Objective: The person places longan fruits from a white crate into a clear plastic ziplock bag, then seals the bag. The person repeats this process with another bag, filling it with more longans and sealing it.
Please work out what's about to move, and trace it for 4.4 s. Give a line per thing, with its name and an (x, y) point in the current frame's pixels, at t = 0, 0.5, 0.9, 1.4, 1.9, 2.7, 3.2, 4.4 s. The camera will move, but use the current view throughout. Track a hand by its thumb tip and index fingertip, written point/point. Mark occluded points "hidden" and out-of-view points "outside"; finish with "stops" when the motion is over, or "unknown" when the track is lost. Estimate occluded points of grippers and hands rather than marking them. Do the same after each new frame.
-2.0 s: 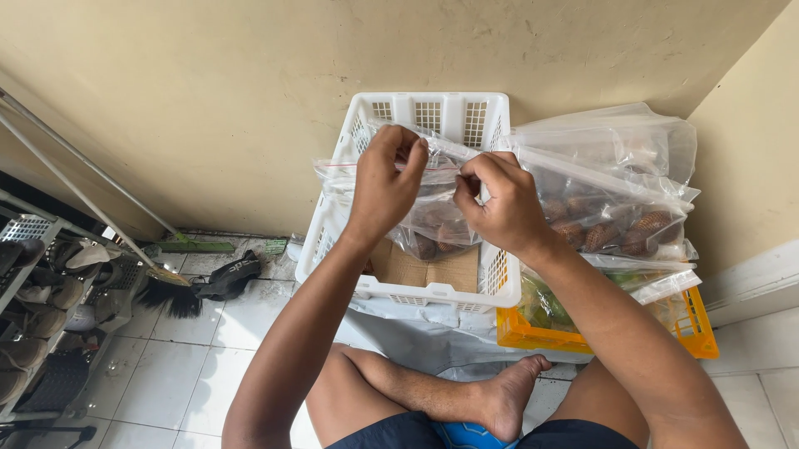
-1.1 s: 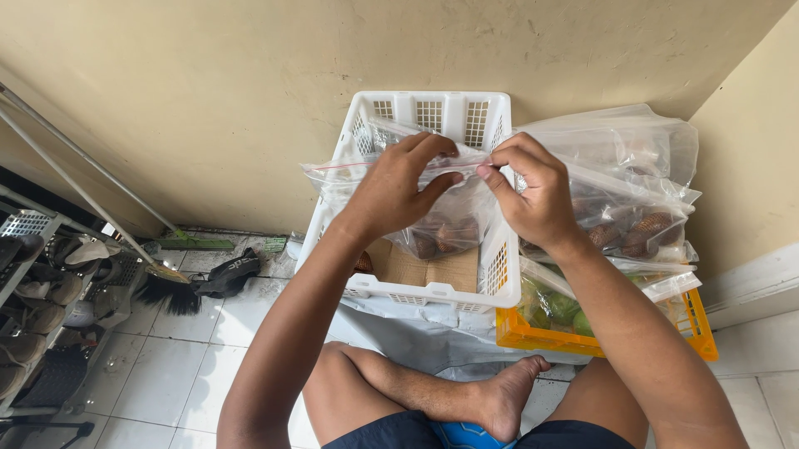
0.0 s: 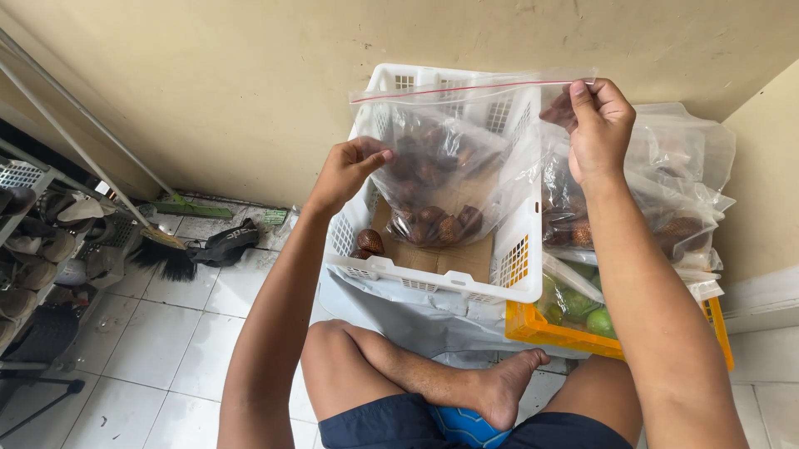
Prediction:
clear ziplock bag of brown fruits: (449, 162) (446, 142) (448, 138) (430, 139) (433, 149) (431, 158) (437, 139) (438, 149)
left hand: (393, 154)/(392, 150) (374, 114)/(384, 125) (393, 124)/(392, 117) (381, 133)/(392, 149) (384, 119)/(400, 125) (386, 148)/(393, 160) (379, 121)/(393, 126) (362, 117)/(379, 118)
right hand: (580, 82)/(570, 88) (520, 121)/(524, 122) (520, 106)/(520, 110) (476, 145)/(481, 143) (515, 103)/(514, 112) (486, 162)/(484, 144) (504, 99)/(497, 115) (528, 100)/(532, 103)

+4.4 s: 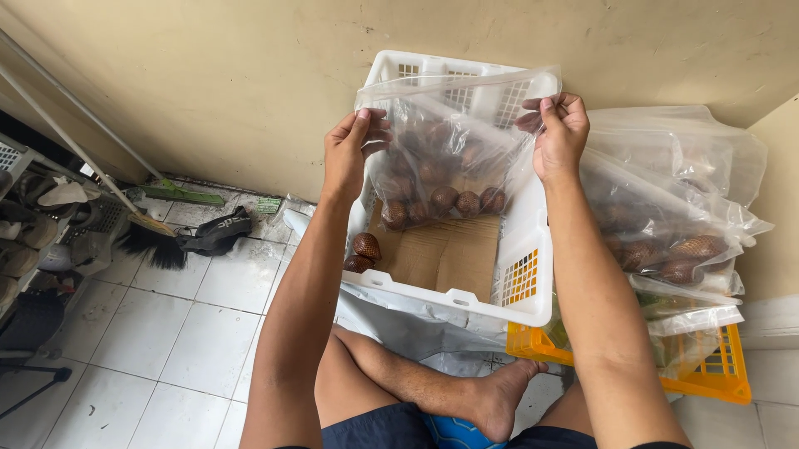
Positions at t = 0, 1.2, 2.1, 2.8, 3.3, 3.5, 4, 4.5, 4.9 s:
clear ziplock bag of brown fruits: (447, 150) (459, 152) (459, 148) (457, 144) (453, 147) (452, 158) (463, 135) (454, 153) (453, 164)
left hand: (364, 112)/(383, 113) (363, 113)/(375, 105) (356, 104)/(369, 101) (374, 117)/(381, 117) (377, 127)/(387, 131) (387, 148)/(388, 151) (368, 113)/(377, 131) (363, 119)/(372, 128) (371, 134)/(380, 139)
right hand: (548, 98)/(552, 101) (585, 91)/(582, 90) (594, 88)/(591, 97) (522, 134)/(531, 130) (512, 149)/(524, 135) (526, 145)/(528, 141) (584, 101)/(578, 110) (575, 111)/(558, 115) (560, 121)/(544, 126)

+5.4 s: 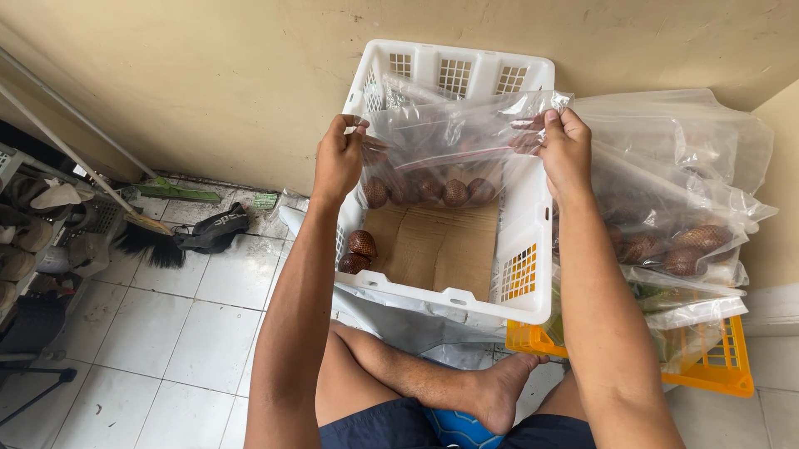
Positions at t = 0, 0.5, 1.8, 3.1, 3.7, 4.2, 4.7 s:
clear ziplock bag of brown fruits: (447, 150) (446, 156) (449, 152) (445, 155) (446, 156) (444, 150) (413, 157)
left hand: (363, 131)/(370, 126) (368, 128)/(362, 119) (348, 111)/(360, 107) (336, 111)/(349, 119) (344, 109)/(355, 115) (323, 103)/(309, 88) (537, 118)/(540, 103)
right hand: (550, 111)/(535, 119) (543, 105)/(540, 114) (576, 91)/(574, 102) (567, 94)/(563, 104) (563, 98)/(561, 103) (571, 94)/(567, 99) (552, 109)/(547, 108)

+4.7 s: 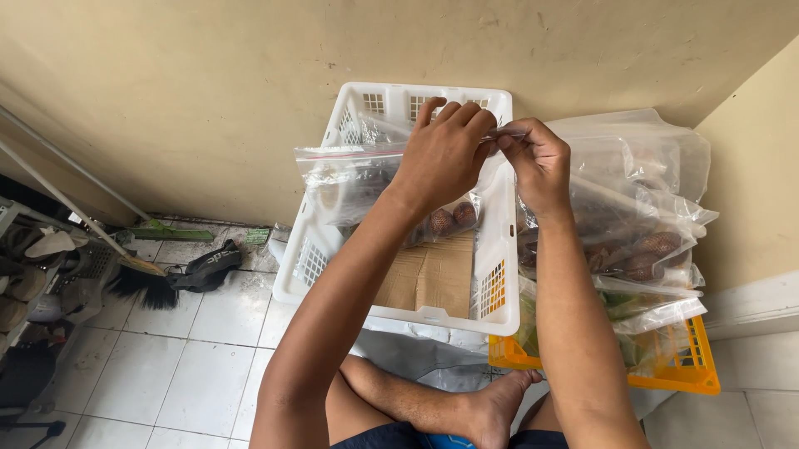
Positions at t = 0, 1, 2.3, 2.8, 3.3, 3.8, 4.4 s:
clear ziplock bag of brown fruits: (381, 185) (431, 186) (426, 178) (418, 185) (414, 189) (418, 200) (432, 222)
left hand: (488, 143)/(489, 131) (351, 159)/(343, 158) (323, 137)/(333, 139) (315, 125)/(299, 108) (321, 153)/(319, 129) (318, 156)/(315, 143) (395, 200)/(395, 189)
right hand: (498, 135)/(495, 135) (538, 118)/(532, 123) (549, 114)/(547, 118) (552, 108)/(570, 107) (527, 130)/(540, 113) (537, 128)/(551, 119) (538, 122)/(547, 116)

